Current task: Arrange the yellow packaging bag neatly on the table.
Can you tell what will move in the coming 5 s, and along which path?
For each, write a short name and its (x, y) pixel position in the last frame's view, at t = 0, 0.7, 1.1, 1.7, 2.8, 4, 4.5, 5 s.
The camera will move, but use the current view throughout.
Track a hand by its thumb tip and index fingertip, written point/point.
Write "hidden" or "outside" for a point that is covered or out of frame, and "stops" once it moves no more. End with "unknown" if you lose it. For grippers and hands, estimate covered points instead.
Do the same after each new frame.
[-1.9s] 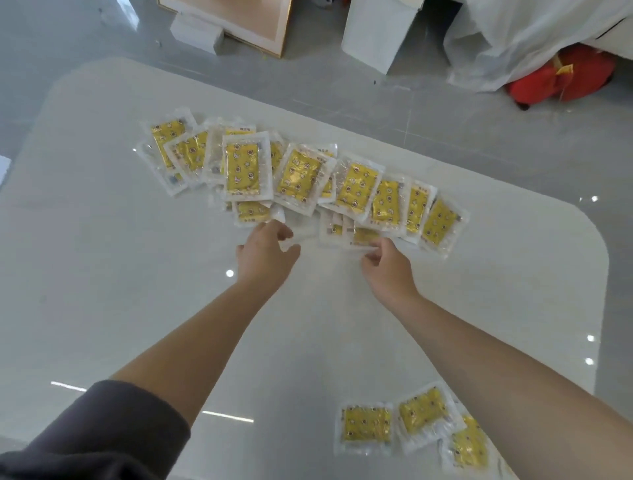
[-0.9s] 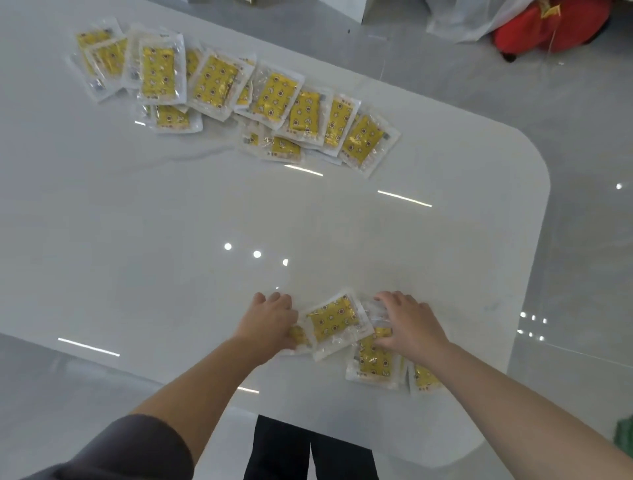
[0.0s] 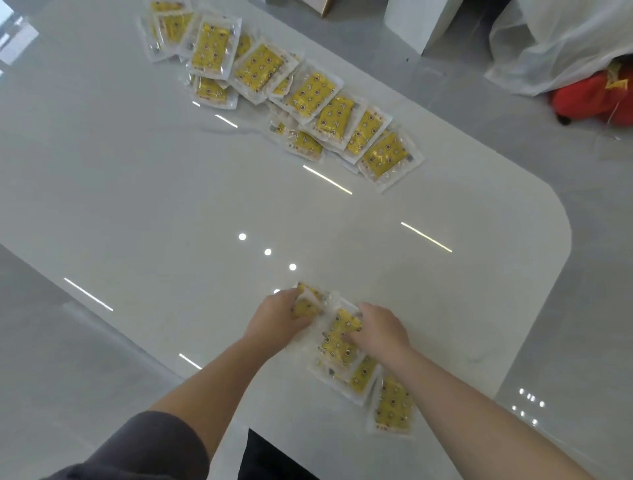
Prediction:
yellow patterned packet: (307, 304) (297, 147) (291, 115) (310, 111) stops
yellow patterned packet: (341, 336) (389, 165) (385, 147) (396, 166) stops
yellow patterned packet: (361, 374) (361, 374) (361, 374) (361, 374) (334, 284) (337, 131) stops
yellow patterned packet: (394, 404) (394, 404) (394, 404) (394, 404) (374, 336) (385, 143) stops
left hand: (308, 316)/(301, 306) (307, 135)/(300, 135) (280, 88)/(271, 110) (329, 234)/(309, 231) (320, 282)/(316, 284) (439, 280)/(414, 222) (439, 272)/(425, 208) (444, 261)/(420, 205)
right hand: (339, 333)/(355, 321) (387, 169)/(387, 162) (390, 152)/(384, 161) (388, 277)/(390, 288) (387, 322)/(402, 323) (468, 301)/(469, 234) (521, 242)/(484, 196) (537, 224)/(481, 196)

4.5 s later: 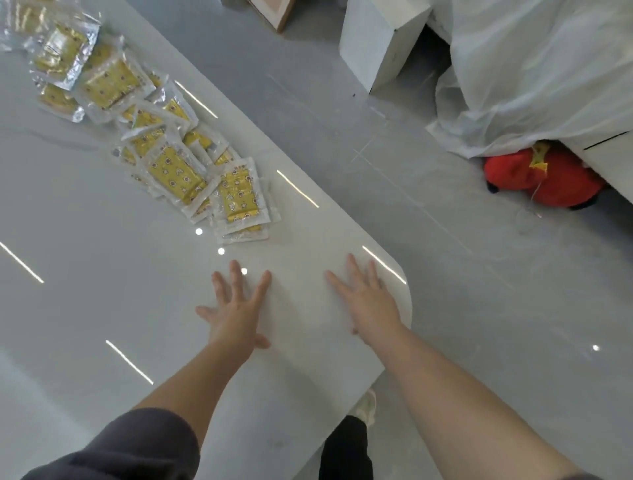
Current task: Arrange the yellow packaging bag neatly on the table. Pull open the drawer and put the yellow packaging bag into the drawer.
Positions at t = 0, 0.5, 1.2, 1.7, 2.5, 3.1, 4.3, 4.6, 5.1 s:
white drawer with wood-grain bottom: hidden hidden (303, 142) (303, 142) (236, 125) (253, 87) (254, 67) stops
yellow patterned packet: (176, 175) (176, 175) (176, 175) (176, 175) (176, 175) (176, 175) (177, 197) (177, 202) (183, 201)
left hand: (268, 340)/(267, 269) (275, 329)/(264, 264) (330, 169)/(328, 188) (267, 131)/(233, 96) (256, 149)/(206, 93) (253, 146)/(206, 90) (192, 150)/(171, 159) (190, 181)/(144, 200) (159, 178)/(149, 192)
right hand: (358, 323)/(330, 268) (373, 309)/(328, 268) (391, 158)/(369, 155) (323, 109)/(313, 115) (236, 131)/(230, 138) (248, 45)/(260, 71) (219, 112)/(206, 116) (173, 129)/(177, 135) (151, 119)/(158, 114)

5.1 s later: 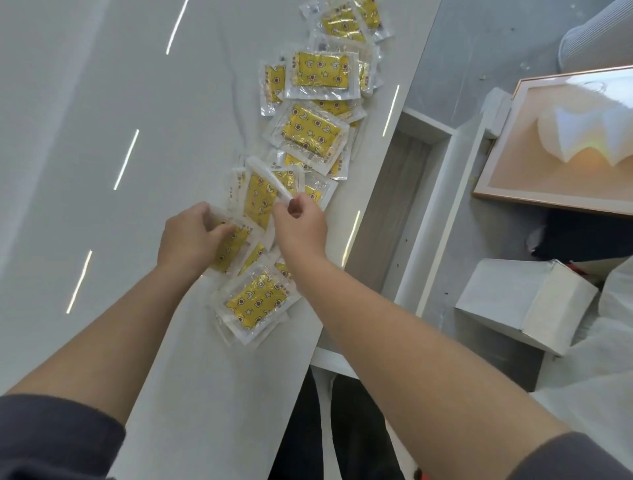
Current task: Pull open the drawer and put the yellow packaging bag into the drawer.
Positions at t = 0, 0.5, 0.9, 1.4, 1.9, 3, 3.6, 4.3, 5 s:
yellow patterned packet: (261, 198) (307, 239) (329, 255) (307, 283) (219, 323) (374, 258) (362, 280) (354, 303) (355, 302)
yellow patterned packet: (229, 247) (227, 267) (243, 249) stops
yellow patterned packet: (256, 300) (256, 300) (275, 311) (247, 318) (168, 361) (358, 322) (356, 327) (352, 339) (350, 339)
left hand: (235, 224)/(211, 231) (233, 237)/(214, 236) (265, 319)/(260, 317) (231, 319)/(224, 326) (172, 336)/(157, 347) (344, 318)/(336, 315) (347, 308)/(332, 283) (336, 316)/(333, 309) (335, 303)/(328, 296)
right hand: (282, 205)/(287, 216) (310, 233)/(309, 228) (328, 260)/(324, 248) (306, 284)/(310, 273) (229, 305)/(221, 303) (372, 253)/(370, 243) (365, 268)/(343, 248) (359, 285)/(340, 275) (354, 281)/(344, 270)

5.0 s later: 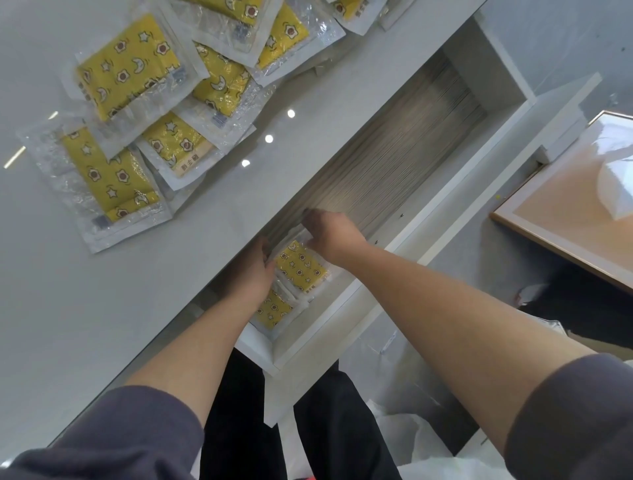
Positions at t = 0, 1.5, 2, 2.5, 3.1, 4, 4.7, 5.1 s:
yellow patterned packet: (127, 67) (127, 67) (147, 59) outside (199, 54) (196, 78) (212, 73) (267, 97)
yellow patterned packet: (272, 309) (260, 295) stops
yellow patterned packet: (228, 6) (228, 6) outside outside (315, 20) (323, 57) (289, 107) (392, 108)
left hand: (273, 255)/(270, 243) (223, 221)/(226, 220) (156, 81)/(103, 10) outside outside (138, 34)/(132, 41) outside/(194, 29) (305, 38)/(274, 75)
right hand: (312, 240)/(306, 220) (293, 185)/(278, 178) outside outside outside (335, 42)/(333, 41) (300, 109)/(300, 102) (406, 112)/(395, 104)

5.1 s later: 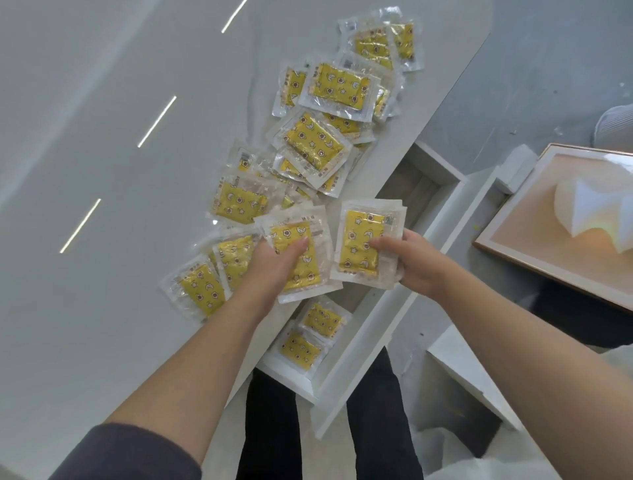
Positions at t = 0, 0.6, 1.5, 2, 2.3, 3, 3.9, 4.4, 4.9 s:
yellow patterned packet: (297, 255) (367, 289) (361, 282) (348, 291) (343, 295) stops
yellow patterned packet: (361, 241) (403, 246) (371, 252) (368, 259) (365, 262) (366, 255) stops
yellow patterned packet: hidden (293, 238) (293, 238) (293, 238) (293, 238) (293, 238) (303, 242) (288, 260) (279, 259)
yellow patterned packet: (237, 259) (237, 259) (237, 259) (237, 259) (237, 259) (237, 259) (256, 260) (227, 269) (227, 269)
left hand: (312, 232)/(296, 230) (369, 273)/(362, 273) (357, 271)/(339, 245) (344, 281)/(323, 265) (324, 293)/(309, 273) (354, 296)/(357, 294) (251, 236)/(251, 239) (236, 229)/(238, 230) (215, 303)/(187, 281)
right hand: (368, 244)/(363, 233) (398, 248)/(394, 243) (381, 243)/(372, 221) (375, 251)/(371, 228) (373, 252)/(356, 226) (381, 248)/(366, 245) (307, 246)/(305, 239) (292, 249)/(297, 245) (282, 256)/(279, 243)

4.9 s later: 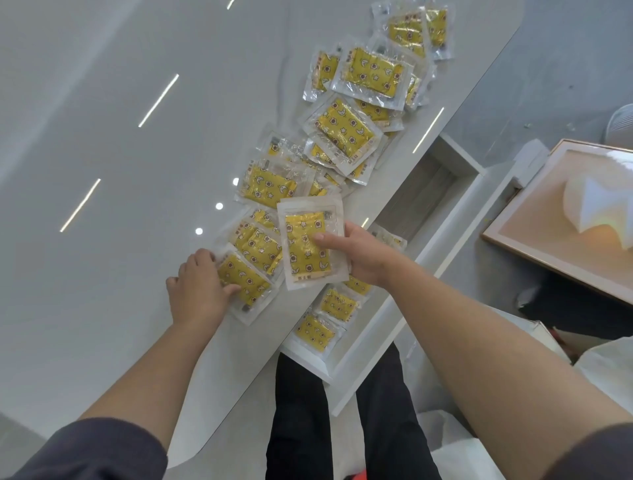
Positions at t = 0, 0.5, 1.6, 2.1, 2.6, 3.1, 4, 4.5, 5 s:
yellow patterned packet: (308, 243) (321, 251) (302, 245) (292, 260) (285, 251) (325, 267) (455, 204) (436, 189) (421, 192)
yellow patterned packet: (258, 246) (258, 246) (252, 245) (247, 241) (247, 234) (291, 241) (444, 198) (414, 205) (420, 204)
left hand: (239, 284)/(212, 262) (250, 283)/(221, 277) (262, 238)/(254, 257) (260, 257)/(249, 261) (258, 248)/(249, 251) (288, 256)/(282, 239) (421, 210)/(417, 205) (391, 207)/(373, 199) (399, 204)/(385, 187)
right hand: (311, 241)/(307, 228) (320, 249)/(317, 238) (297, 241)/(301, 228) (288, 254)/(292, 237) (281, 245)/(285, 231) (325, 262)/(318, 249) (452, 202)/(442, 200) (432, 183)/(429, 172) (427, 184)/(420, 171)

